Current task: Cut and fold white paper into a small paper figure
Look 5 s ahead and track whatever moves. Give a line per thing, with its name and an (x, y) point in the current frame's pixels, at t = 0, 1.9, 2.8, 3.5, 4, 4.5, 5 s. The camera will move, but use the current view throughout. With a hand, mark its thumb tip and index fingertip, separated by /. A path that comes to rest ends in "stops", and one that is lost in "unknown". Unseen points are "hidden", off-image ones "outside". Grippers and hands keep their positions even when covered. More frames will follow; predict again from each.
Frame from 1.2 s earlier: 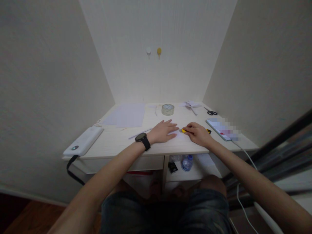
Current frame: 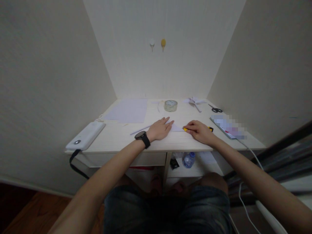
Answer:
yellow utility knife: (195, 129) (194, 127) (199, 127) (204, 128) stops
folded white paper triangle: (174, 128) (167, 126) hidden (170, 116) (167, 120) (167, 119) (167, 128)
left hand: (172, 127)/(173, 121) (168, 132)/(163, 133) unknown
right hand: (187, 130)/(182, 128) (189, 127)/(184, 126) (192, 125)/(190, 123) (174, 115)/(178, 121) (173, 118)/(181, 123) (179, 122)/(179, 118) (181, 125)/(179, 121)

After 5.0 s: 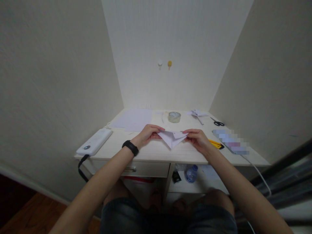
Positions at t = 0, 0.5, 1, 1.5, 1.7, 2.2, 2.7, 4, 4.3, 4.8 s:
yellow utility knife: (210, 142) (210, 142) (210, 142) (210, 142) (210, 142) (210, 142) (210, 142) (205, 148) stops
folded white paper triangle: (172, 138) (172, 141) (173, 146) (177, 141) (176, 135) (173, 141) (178, 143) stops
left hand: (162, 131)/(164, 130) (166, 134)/(166, 130) (172, 138)/(173, 138) (168, 135)/(167, 134) (164, 129)/(163, 130) (161, 146)/(159, 147) (180, 152)/(182, 143) (177, 149)/(180, 142) stops
right hand: (185, 136)/(184, 133) (181, 137)/(180, 133) (176, 140)/(177, 141) (184, 135)/(185, 136) (187, 130)/(190, 133) (191, 148)/(185, 146) (193, 155)/(188, 147) (199, 148)/(194, 145) (195, 148)/(192, 145) (194, 147)/(190, 145)

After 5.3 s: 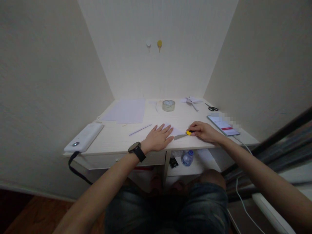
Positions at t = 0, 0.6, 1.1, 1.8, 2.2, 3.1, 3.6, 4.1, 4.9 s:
yellow utility knife: (194, 133) (199, 129) (199, 129) (199, 129) (200, 129) (200, 130) (202, 132) (200, 137) (199, 136)
folded white paper triangle: (173, 131) (166, 137) (167, 135) (172, 136) (170, 138) (171, 130) (173, 130) (172, 130) (175, 132)
left hand: (173, 137)/(173, 129) (163, 130)/(160, 133) (161, 139)/(164, 136) (175, 141)/(174, 136) (172, 139)/(171, 130) (170, 135)/(171, 133) (171, 131)/(170, 125) (170, 131)/(168, 127) (175, 132)/(176, 125)
right hand: (191, 133)/(186, 133) (194, 129)/(191, 128) (194, 129)/(192, 128) (194, 128)/(193, 128) (194, 129)/(194, 129) (194, 129)/(193, 128) (195, 131)/(195, 132) (192, 136)/(189, 134) (190, 136)/(186, 133)

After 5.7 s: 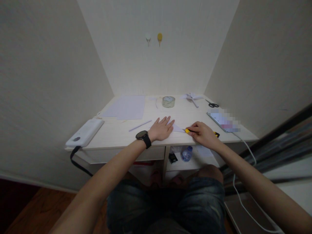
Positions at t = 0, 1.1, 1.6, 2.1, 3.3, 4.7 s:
yellow utility knife: (197, 133) (205, 127) (209, 119) (203, 96) (211, 118) (212, 122)
left hand: (173, 128)/(174, 121) (172, 127)/(173, 121) (178, 119)/(179, 120) (180, 119)/(178, 120) (171, 130)/(169, 130) (173, 131)/(177, 130)
right hand: (190, 132)/(185, 130) (201, 127)/(196, 125) (202, 121)/(194, 120) (197, 120)/(198, 121) (193, 119)/(195, 119) (191, 125)/(192, 124)

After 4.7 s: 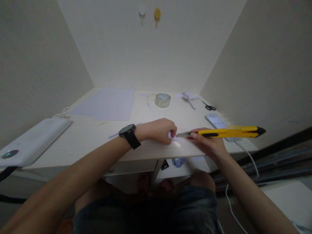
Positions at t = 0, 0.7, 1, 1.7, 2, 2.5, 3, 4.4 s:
folded white paper triangle: (164, 137) (164, 137) (164, 138) (157, 136) (156, 135) (156, 134) (157, 134) (158, 136)
left hand: (169, 139)/(173, 139) (167, 138)/(171, 138) (167, 138)/(171, 139) (169, 142)/(176, 133) (170, 139)/(176, 133) (171, 138)/(174, 134) (171, 137)/(173, 133) (171, 143)/(174, 136)
right hand: (192, 135)/(193, 132) (189, 136)/(189, 134) (189, 136)/(189, 134) (187, 136)/(187, 136) (187, 136)/(187, 136) (186, 136)/(187, 136) (186, 136)/(187, 137) (200, 129)/(203, 128)

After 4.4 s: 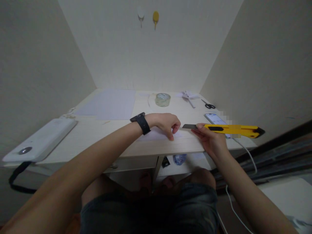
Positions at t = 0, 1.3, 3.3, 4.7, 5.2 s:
yellow utility knife: (222, 129) (208, 126) (209, 127) (206, 126) (201, 123)
folded white paper triangle: (159, 134) (160, 133) (165, 126) (167, 123) (168, 124)
left hand: (171, 140)/(173, 133) (152, 132)/(159, 135) (168, 130)/(168, 125) (173, 128)/(172, 125) (173, 127)/(174, 125)
right hand: (198, 126)/(201, 125) (186, 130)/(188, 128) (183, 132)/(184, 129) (190, 126)/(188, 123) (184, 125)/(184, 123)

